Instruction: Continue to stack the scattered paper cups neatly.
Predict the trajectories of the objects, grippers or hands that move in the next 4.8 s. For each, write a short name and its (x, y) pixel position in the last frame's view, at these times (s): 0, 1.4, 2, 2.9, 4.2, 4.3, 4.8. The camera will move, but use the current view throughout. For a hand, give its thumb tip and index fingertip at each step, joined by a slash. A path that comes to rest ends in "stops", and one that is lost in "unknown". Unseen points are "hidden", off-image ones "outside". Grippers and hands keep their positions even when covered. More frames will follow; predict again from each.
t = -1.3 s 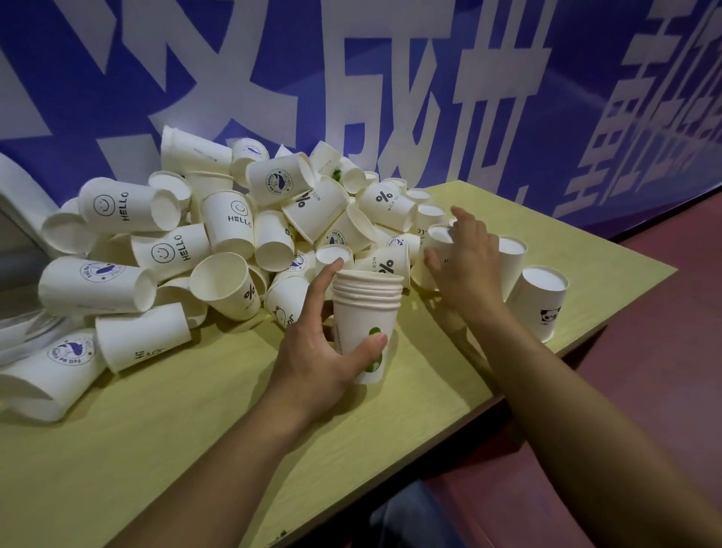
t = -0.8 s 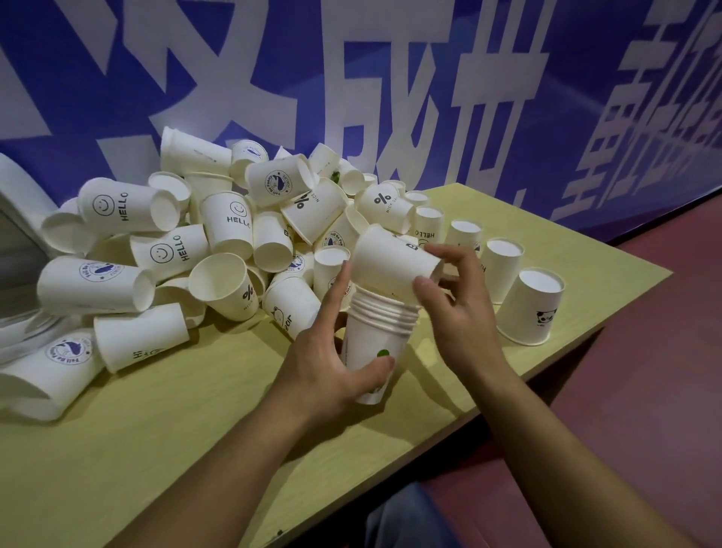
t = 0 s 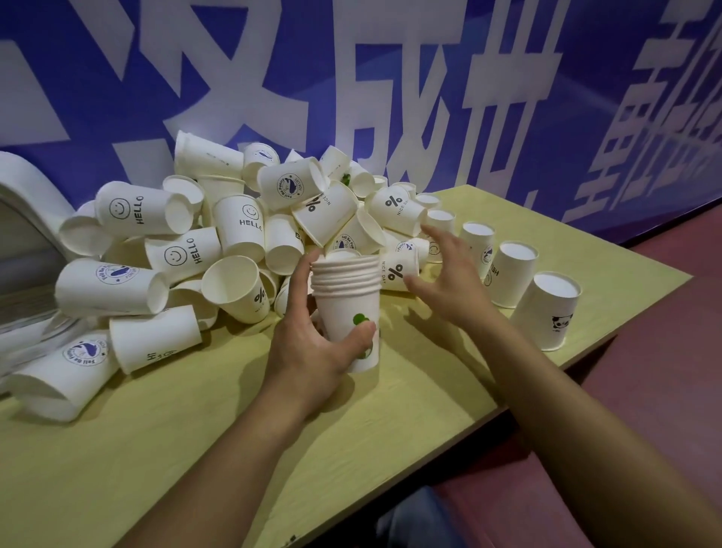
paper cup stack with green logo: (349, 312) (267, 308) (283, 359) (278, 360) (275, 365) (270, 362) (267, 375)
white paper cup with small print: hidden (343, 284) (325, 233) hidden hidden hidden hidden
left hand: (376, 329)/(324, 249) (283, 329)/(229, 245) (294, 367)/(264, 273) (296, 366)/(267, 282) (295, 379)/(262, 270) (287, 374)/(264, 278) (284, 382)/(269, 282)
right hand: (405, 278)/(420, 229) (345, 285)/(339, 261) (347, 259)/(359, 214) (329, 310)/(323, 288) (278, 280)/(258, 280) (292, 258)/(298, 247) (330, 266)/(353, 199)

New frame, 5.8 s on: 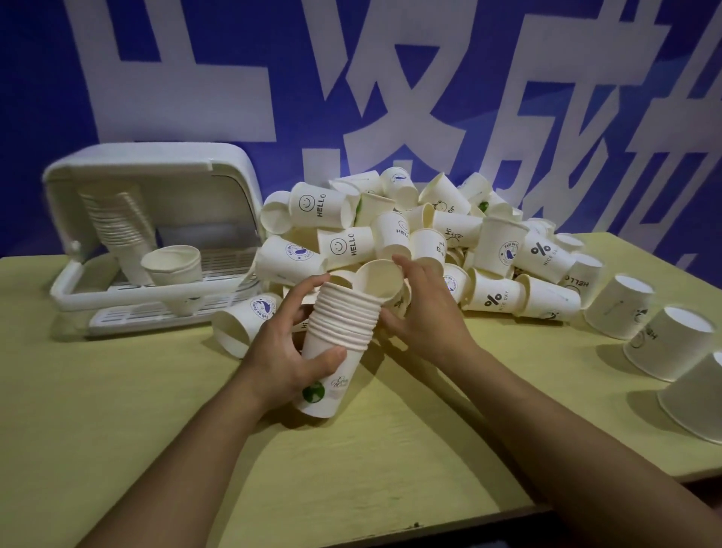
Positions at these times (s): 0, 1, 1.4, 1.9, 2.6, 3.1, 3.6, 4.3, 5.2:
paper cup stack with green logo: (335, 350) (271, 336) (227, 361) (207, 356) (202, 357) (159, 357) (8, 403) (152, 366) (331, 326)
paper cup with blue whale logo: (289, 262) (289, 262) (274, 232) hidden hidden hidden hidden hidden hidden
paper cup with Hi cartoon: (311, 310) (311, 310) (311, 310) (311, 310) (275, 222) hidden hidden hidden hidden
paper cup with blue whale logo: (244, 323) hidden hidden hidden hidden hidden (155, 329) (198, 229) hidden
left hand: (348, 354)/(332, 275) (289, 345)/(256, 255) (254, 371)/(198, 275) (224, 367)/(161, 274) (216, 362)/(160, 275) (182, 368)/(96, 271) (39, 408)/outside (169, 383)/(115, 274) (345, 340)/(321, 245)
right hand: (378, 308)/(396, 254) (300, 241)/(293, 218) (266, 259)/(264, 199) (266, 287)/(246, 268) (274, 228)/(297, 170) (201, 277)/(187, 254) (145, 336)/(179, 274) (217, 242)/(223, 194) (381, 208)/(402, 174)

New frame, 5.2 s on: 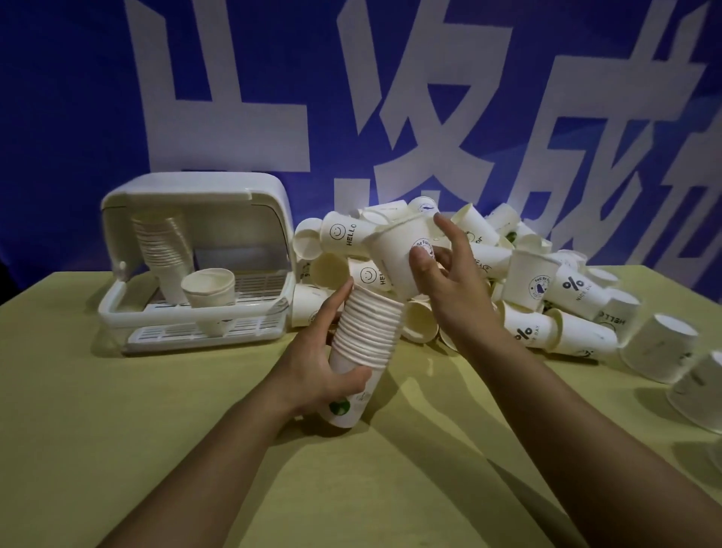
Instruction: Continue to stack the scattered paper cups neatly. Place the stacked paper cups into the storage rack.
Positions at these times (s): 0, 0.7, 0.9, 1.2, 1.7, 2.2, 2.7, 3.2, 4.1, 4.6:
paper cup stack with green logo: (361, 357) (324, 360) (323, 356) (319, 360) (327, 365) (348, 394) (311, 353) (226, 317) (200, 263) (205, 261)
HELLO smiley paper cup: (416, 271) (416, 271) (416, 271) (416, 271) (423, 255) (355, 283) hidden hidden hidden hidden
left hand: (374, 372)/(354, 277) (352, 369)/(313, 282) (352, 367)/(306, 282) (348, 362)/(302, 277) (356, 368)/(306, 279) (360, 406)/(335, 292) (334, 358)/(288, 269) (258, 323)/(180, 233) (227, 282)/(159, 256) (220, 280)/(186, 268)
right hand: (415, 243)/(436, 209) (345, 312)/(348, 275) (326, 341)/(350, 272) (347, 308)/(358, 264) (421, 272)/(440, 243) (385, 269)/(376, 273) (341, 291)/(337, 259) (221, 306)/(252, 227) (186, 273)/(215, 207) (194, 276)/(225, 214)

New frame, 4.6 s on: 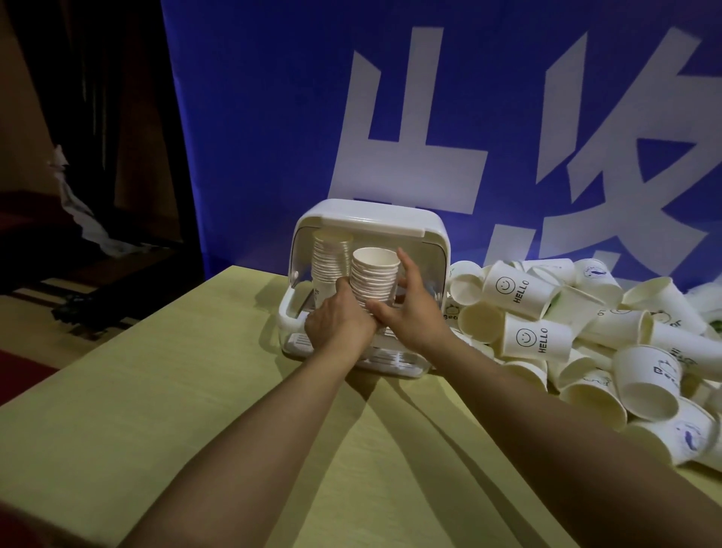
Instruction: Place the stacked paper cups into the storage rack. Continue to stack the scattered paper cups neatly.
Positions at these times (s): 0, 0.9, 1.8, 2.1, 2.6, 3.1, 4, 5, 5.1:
paper cup stack with green logo: (372, 288) (373, 276) (371, 272) (373, 275) (373, 281) stops
HELLO smiley paper cup: (536, 338) (536, 338) (536, 338) (536, 338) (536, 338) (534, 338) (560, 438) (563, 462) (565, 460)
paper cup with black lettering: (646, 382) (646, 382) (646, 382) (646, 382) (646, 382) (646, 382) (651, 378) (580, 384) (572, 383)
left hand: (379, 308)/(351, 289) (392, 286)/(357, 270) (389, 284)/(359, 275) (383, 266)/(360, 259) (539, 371)/(548, 363) (539, 427)/(542, 415) (599, 463)/(538, 369) (614, 472)/(532, 354) (612, 468)/(532, 354)
right hand: (365, 301)/(400, 248) (408, 238)/(419, 204) (411, 238)/(419, 209) (420, 234)/(427, 199) (578, 319)/(557, 299) (538, 357)/(544, 318) (632, 383)/(657, 369) (588, 404)/(609, 357) (595, 409)/(608, 360)

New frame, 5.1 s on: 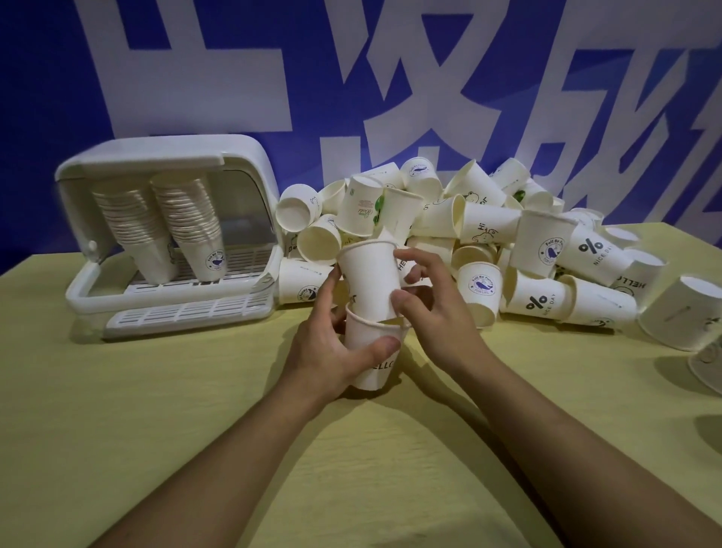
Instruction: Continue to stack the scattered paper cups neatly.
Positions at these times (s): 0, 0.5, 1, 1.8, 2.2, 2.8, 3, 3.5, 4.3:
HELLO smiley paper cup: (373, 349) (345, 330) (358, 334) (435, 344) (483, 315) (546, 334) (620, 333) outside (668, 382)
paper cup with blue whale logo: (541, 243) (541, 243) (541, 243) (541, 243) (548, 240) (572, 248) hidden hidden hidden
left hand: (405, 342)/(342, 261) (366, 317)/(329, 275) (377, 323)/(340, 258) (459, 340)/(427, 272) (498, 300)/(448, 236) (561, 334)/(501, 231) (634, 334)/(576, 231) outside/(702, 304) (676, 379)/(653, 297)
right hand: (394, 295)/(398, 247) (391, 276)/(375, 267) (383, 234)/(409, 188) (444, 308)/(451, 269) (531, 230)/(585, 203) (563, 246)/(623, 192) (602, 295)/(627, 246) outside outside

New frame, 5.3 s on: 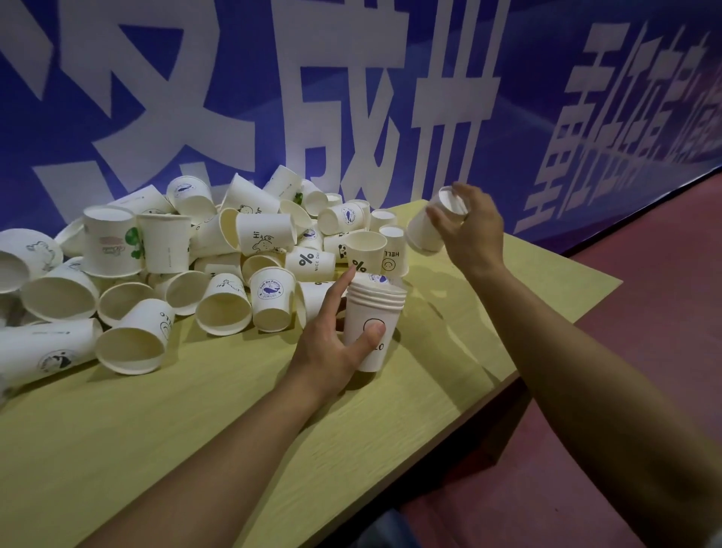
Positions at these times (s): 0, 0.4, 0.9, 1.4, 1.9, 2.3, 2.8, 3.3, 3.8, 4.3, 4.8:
HELLO smiley paper cup: (371, 328) (368, 327) (370, 329) (376, 342) (312, 336) (272, 342) (297, 356) (295, 360) (281, 356) (283, 370) (273, 365)
paper cup with panda print: (437, 220) (399, 217) (403, 226) (369, 256) hidden hidden hidden hidden hidden hidden hidden
paper cup with thin line of text: (361, 281) (361, 281) (361, 281) (361, 281) (361, 281) (363, 306) (356, 260) (302, 283) hidden hidden hidden
paper cup with percent sign: (315, 302) (315, 302) (315, 302) (315, 302) (315, 302) (315, 302) (315, 302) (315, 302) (338, 343) (340, 262) (271, 287)
left hand: (385, 321)/(355, 263) (381, 325)/(353, 265) (381, 325)/(352, 265) (388, 338)/(344, 258) (318, 330)/(289, 267) (277, 337)/(239, 269) (311, 367)/(267, 278) (321, 367)/(262, 276) (298, 361)/(259, 278) (291, 371)/(269, 279) (292, 365)/(239, 269)
right hand: (429, 208)/(451, 187) (384, 213)/(398, 193) (400, 213)/(420, 185) (387, 257)/(397, 236) (376, 284)/(363, 263) (350, 328)/(342, 273) (347, 235)/(370, 203) (293, 273)/(301, 238) (326, 300)/(321, 284) (343, 255)/(364, 209) (305, 277)/(290, 268)

